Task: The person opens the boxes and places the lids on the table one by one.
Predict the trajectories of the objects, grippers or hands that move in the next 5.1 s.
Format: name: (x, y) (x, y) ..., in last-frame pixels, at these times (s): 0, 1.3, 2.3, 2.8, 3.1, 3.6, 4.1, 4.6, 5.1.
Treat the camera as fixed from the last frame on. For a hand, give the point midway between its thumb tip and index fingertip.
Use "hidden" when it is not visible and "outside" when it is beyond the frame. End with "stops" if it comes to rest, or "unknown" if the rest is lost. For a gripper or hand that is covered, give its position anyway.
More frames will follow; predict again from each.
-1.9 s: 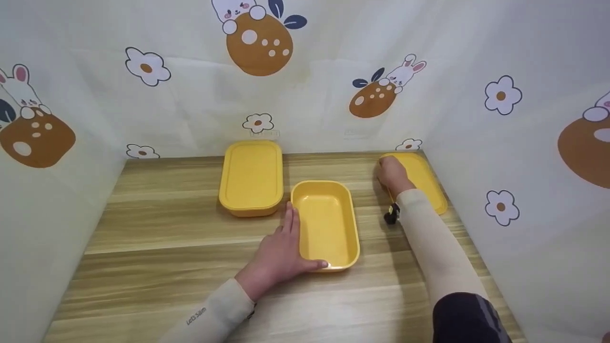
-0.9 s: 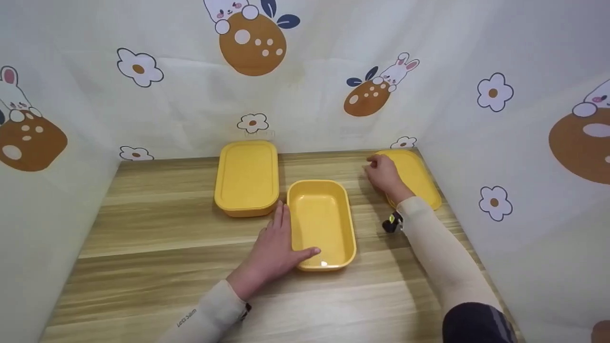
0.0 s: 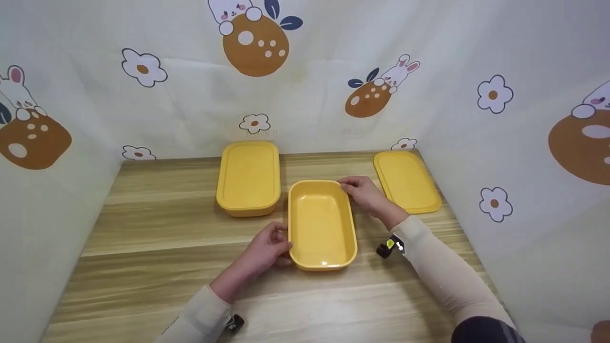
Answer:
open yellow box: (322, 225) (322, 224) (323, 218) (325, 211) (326, 208) (330, 202) (332, 198) (334, 193) (339, 189)
left hand: (288, 240) (288, 237) (289, 229) (290, 221) (293, 218) (297, 212) (298, 208) (301, 202) (306, 197)
right hand: (334, 187) (332, 189) (335, 182) (338, 177) (340, 174) (344, 170) (347, 169) (349, 165) (354, 162)

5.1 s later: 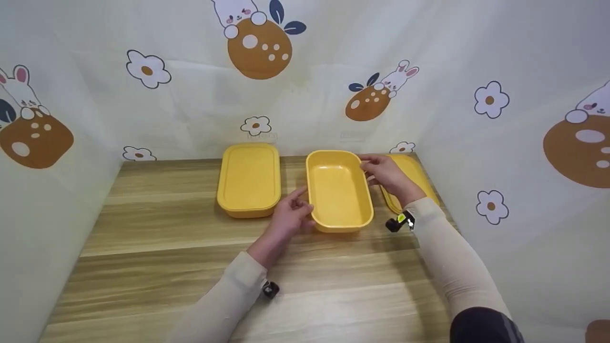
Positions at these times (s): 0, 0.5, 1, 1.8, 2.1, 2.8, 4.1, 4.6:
open yellow box: (339, 191) (343, 185) (347, 182) (354, 177) (357, 175) (360, 171) (363, 176) (363, 179)
left hand: (307, 199) (310, 195) (315, 192) (323, 185) (326, 182) (330, 179) (335, 184) (336, 186)
right hand: (353, 164) (358, 160) (362, 156) (368, 153) (371, 152) (375, 148) (378, 157) (377, 160)

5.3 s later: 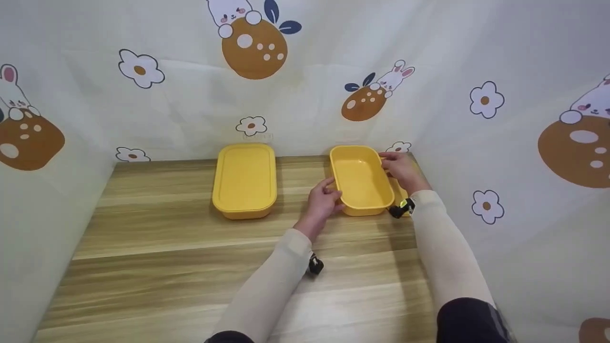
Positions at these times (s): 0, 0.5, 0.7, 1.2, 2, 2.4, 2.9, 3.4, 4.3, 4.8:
left hand: (334, 188) (335, 188) (336, 188) (333, 196) (291, 209) (267, 226) (257, 234) (254, 233) (211, 178) (210, 159)
right hand: (375, 162) (376, 162) (377, 162) (385, 163) (342, 185) (321, 209) (313, 220) (310, 221) (293, 208) (279, 197)

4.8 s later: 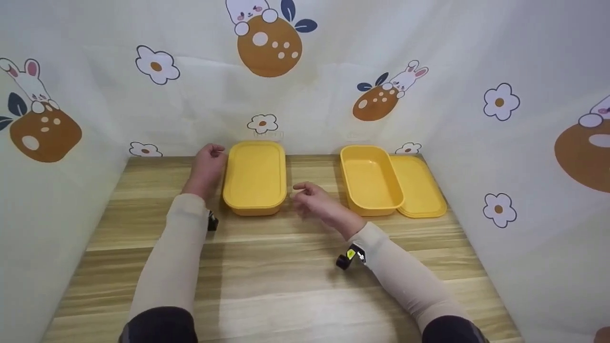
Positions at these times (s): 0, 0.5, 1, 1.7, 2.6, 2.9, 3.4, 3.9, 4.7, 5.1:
yellow box with lid: (255, 177) (255, 177) (256, 178) (256, 178) (262, 178) (270, 181) (285, 191) (294, 199) (308, 215) (310, 220)
left hand: (222, 155) (226, 150) (229, 152) (230, 154) (235, 155) (242, 156) (257, 162) (264, 171) (279, 184) (281, 188)
right hand: (288, 195) (280, 191) (276, 190) (276, 189) (284, 185) (292, 187) (306, 196) (315, 205) (331, 221) (333, 227)

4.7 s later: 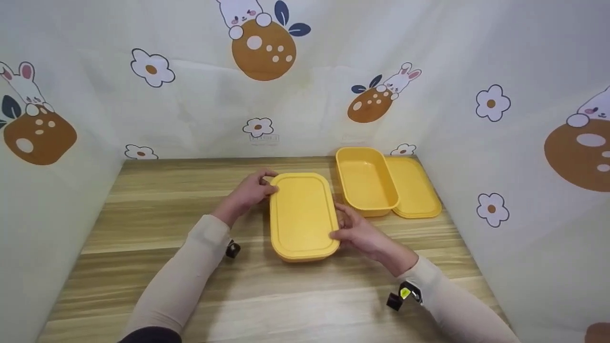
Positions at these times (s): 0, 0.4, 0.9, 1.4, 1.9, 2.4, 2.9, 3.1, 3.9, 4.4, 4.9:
left hand: (275, 186) (276, 190) (276, 192) (276, 192) (275, 192) (276, 192) (275, 193) (278, 191) (288, 187) stops
right hand: (327, 222) (328, 228) (328, 229) (326, 231) (321, 230) (316, 235) stops

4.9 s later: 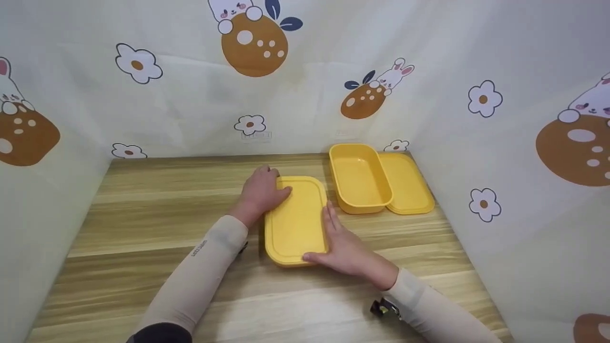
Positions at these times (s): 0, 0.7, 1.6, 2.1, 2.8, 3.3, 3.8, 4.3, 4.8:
left hand: (280, 185) (276, 188) (270, 192) stops

